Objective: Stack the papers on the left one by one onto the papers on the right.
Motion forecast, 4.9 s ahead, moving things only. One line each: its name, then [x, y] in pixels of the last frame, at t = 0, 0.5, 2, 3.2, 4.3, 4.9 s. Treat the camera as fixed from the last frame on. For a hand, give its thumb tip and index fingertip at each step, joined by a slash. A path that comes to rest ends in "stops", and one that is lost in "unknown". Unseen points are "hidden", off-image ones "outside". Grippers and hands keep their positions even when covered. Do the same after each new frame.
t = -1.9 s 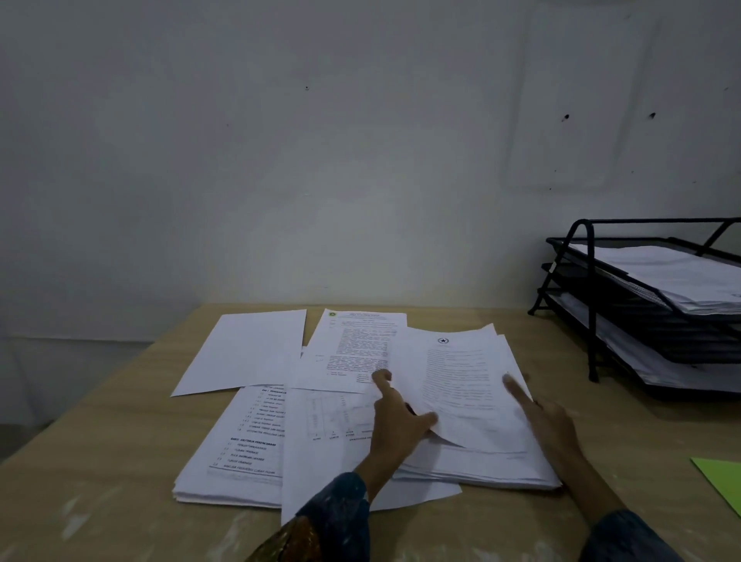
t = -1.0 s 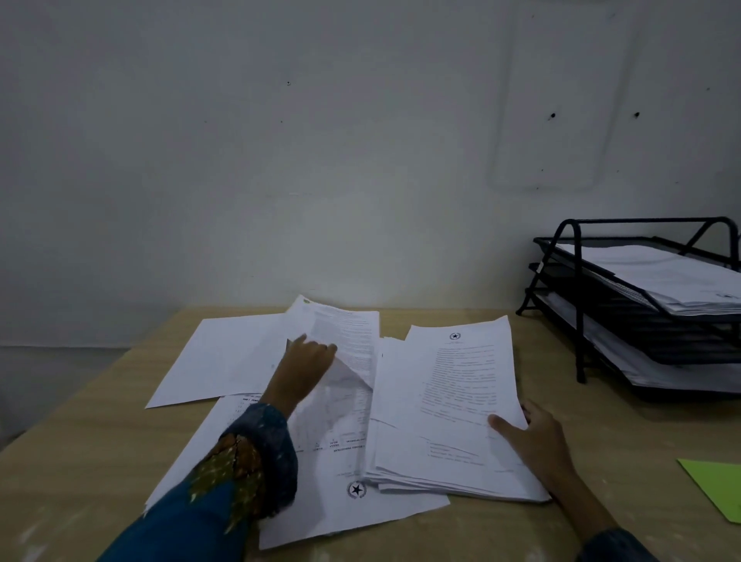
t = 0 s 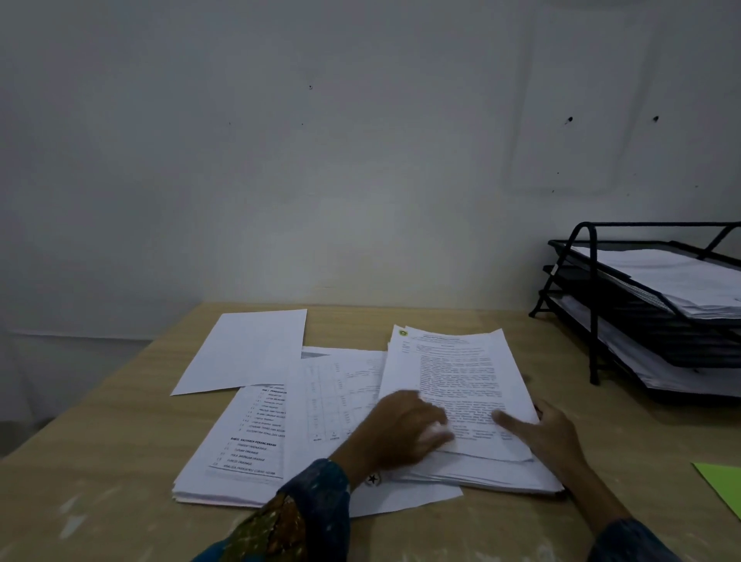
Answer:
letter with yellow logo: [454, 392] [495, 352] [495, 352] [495, 352] hidden hidden
sheet with table and star emblem: [336, 411] [344, 427] [431, 401] [447, 403] hidden hidden
blank white sheet: [247, 350] [247, 350] [247, 350] [265, 349] [448, 392] [450, 397]
table of contents pages: [245, 440] [245, 440] [245, 440] [245, 440] [245, 440] [272, 423]
left hand: [451, 429]/[443, 422] [330, 401]/[289, 367] [383, 380]/[365, 367] [311, 354]/[308, 347] [396, 384]/[385, 375] [371, 442]/[350, 397]
right hand: [492, 407]/[507, 409] [496, 419]/[506, 403] [510, 399]/[508, 394] [498, 420]/[509, 399] [504, 420]/[512, 401] [481, 415]/[501, 401]

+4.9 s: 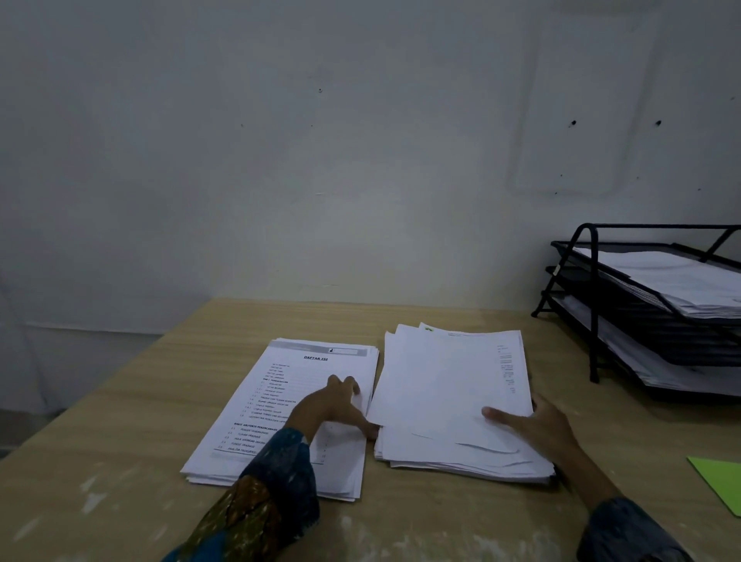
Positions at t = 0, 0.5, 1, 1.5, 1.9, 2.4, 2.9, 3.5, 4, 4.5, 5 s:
table of contents pages: [284, 408] [281, 405] [349, 368] [439, 382] [448, 394] [448, 394] [448, 394] hidden hidden hidden hidden
sheet with columns of text: hidden [302, 406] [302, 406] [302, 406] [302, 406] [299, 405] [302, 381] [436, 381] [466, 401] stops
text sheet with star emblem: hidden hidden hidden hidden hidden hidden [297, 407] [297, 407] [297, 407] [287, 405] [283, 400]
left hand: [376, 433]/[356, 390] [352, 407]/[347, 410] [394, 340]/[394, 351] [491, 387]/[494, 391] [376, 379]/[370, 365] [369, 428]/[352, 380] [349, 341]/[347, 338] [479, 385]/[473, 383] [421, 383]/[434, 374] [367, 440]/[354, 381] [346, 402]/[336, 398]
right hand: [484, 409]/[504, 397] [496, 420]/[512, 398] [495, 418]/[509, 396] [513, 389]/[510, 411] [495, 420]/[516, 395] [505, 418]/[515, 397] [505, 418]/[515, 397] [505, 409]/[514, 394] [487, 422]/[514, 398] [497, 420]/[513, 397] [498, 419]/[515, 396]

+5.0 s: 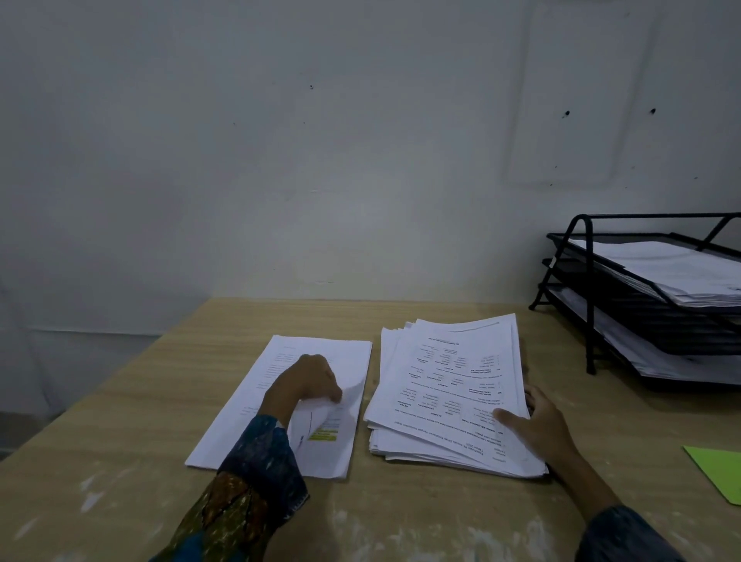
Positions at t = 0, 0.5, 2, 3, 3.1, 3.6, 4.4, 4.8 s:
text sheet with star emblem: [278, 396] [380, 374] [444, 386] hidden hidden hidden hidden hidden
sheet with yellow highlight: [324, 438] [324, 438] [287, 400] [445, 385] [446, 386] stops
sheet with star emblem and short list: hidden hidden hidden [293, 402] [293, 402] [293, 402] [285, 397] [358, 366]
left hand: [341, 397]/[331, 394] [431, 360]/[429, 363] [353, 408]/[331, 391] [492, 385]/[492, 394] [484, 389]/[488, 395] [370, 437]/[343, 406] [324, 373]/[324, 382] [407, 345]/[408, 349]
right hand: [492, 411]/[509, 388] [491, 411]/[506, 389] [492, 411]/[512, 387] [500, 384]/[502, 390] [492, 395]/[504, 386] [493, 412]/[510, 389] stops

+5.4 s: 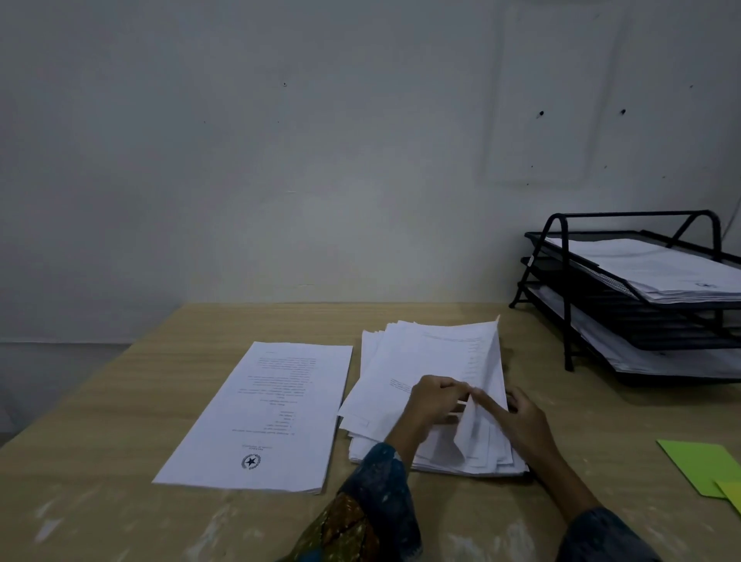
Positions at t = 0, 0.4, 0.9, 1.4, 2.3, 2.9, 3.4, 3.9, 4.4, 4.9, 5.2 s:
text sheet with star emblem: [269, 414] [269, 414] [257, 414] [331, 381] [415, 403] [415, 403] [415, 403] hidden hidden hidden hidden
sheet with centered headings: hidden hidden hidden [250, 417] [250, 417] [254, 404] [363, 379] [412, 388] stops
left hand: [470, 385]/[471, 390] [354, 427]/[326, 396] [326, 425]/[316, 411] [387, 349]/[391, 352] [348, 455]/[317, 412] [283, 379]/[277, 388] [415, 358]/[415, 354] [350, 424]/[340, 399] [310, 436]/[302, 399] [320, 441]/[290, 387] [292, 401]/[280, 380]
right hand: [470, 386]/[484, 393] [485, 400]/[491, 391] [464, 417]/[492, 391] [465, 410]/[490, 387] [474, 414]/[492, 387] [476, 414]/[494, 388] [472, 414]/[492, 387] [476, 397]/[492, 384] [471, 402]/[490, 384] [470, 402]/[492, 384] [469, 409]/[490, 387]

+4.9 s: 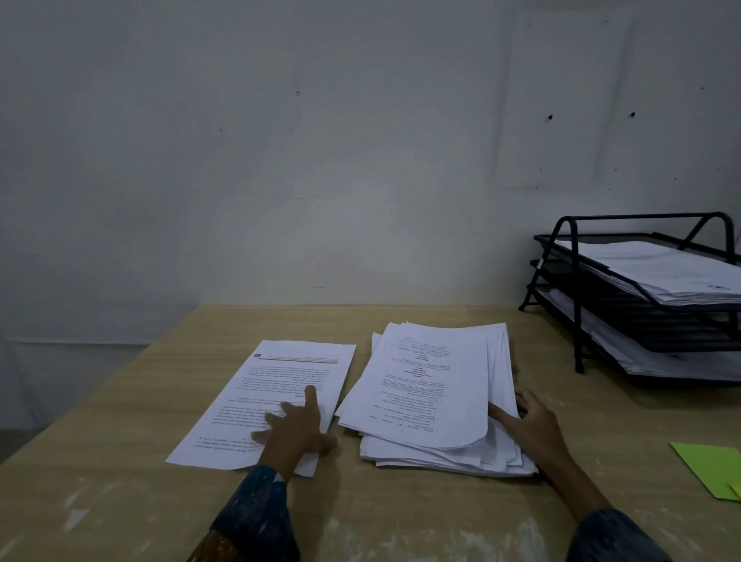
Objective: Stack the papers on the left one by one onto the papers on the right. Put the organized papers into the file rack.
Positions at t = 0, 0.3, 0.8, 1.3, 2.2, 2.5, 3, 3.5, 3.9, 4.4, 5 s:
stack of white papers: [443, 406] [443, 406] [443, 406] [443, 406] [448, 395] [443, 378] [411, 300] [406, 312] [406, 306] [394, 315] [385, 322]
sheet with orange header line: [273, 403] [268, 395] [385, 340] [419, 391] [445, 385] [440, 370] [415, 300] [404, 327] [405, 320] [395, 327] [389, 331]
left hand: [334, 438]/[303, 386] [305, 400]/[294, 379] [399, 340]/[402, 332] [358, 351]/[352, 356] [407, 373]/[394, 370] [399, 362]/[389, 344] [363, 297]/[351, 274] [367, 285]/[364, 284] [372, 288]/[363, 284] [367, 295]/[360, 291] [365, 295]/[359, 288]
right hand: [481, 403]/[503, 385] [481, 409]/[501, 388] [479, 413]/[502, 386] [506, 389]/[503, 388] [483, 396]/[490, 384] [480, 390]/[488, 372] [460, 316]/[467, 287] [483, 281]/[469, 281] [457, 277]/[453, 280] [456, 272]/[451, 279] [340, 212]/[355, 201]

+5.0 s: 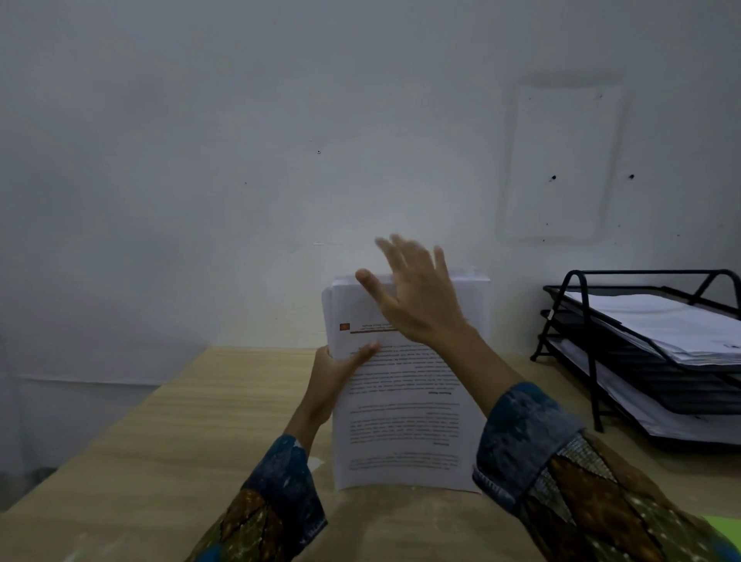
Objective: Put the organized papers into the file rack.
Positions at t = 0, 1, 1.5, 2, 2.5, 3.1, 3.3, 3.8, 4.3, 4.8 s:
stack of white papers: [406, 380] [408, 371] [409, 368] [412, 377] [449, 384] [545, 433] [583, 442] [643, 487] [738, 494] outside
sheet with orange header line: [405, 385] [406, 375] [407, 371] [409, 379] [449, 379] [544, 425] [582, 434] [640, 475] [735, 482] outside
left hand: [382, 348]/[376, 339] [367, 334]/[365, 338] [370, 342]/[365, 347] [376, 356]/[369, 371] [407, 376]/[417, 377] [485, 423]/[487, 406] [520, 433]/[520, 419] [558, 456]/[562, 444] [634, 465]/[638, 460] [692, 460]/[681, 456]
right hand: [362, 269]/[374, 256] [479, 327]/[461, 347] [472, 354]/[459, 361] [460, 387]/[455, 385] [503, 383]/[499, 390] [606, 444]/[596, 442] [654, 460]/[634, 449] [740, 544]/[684, 492] outside outside

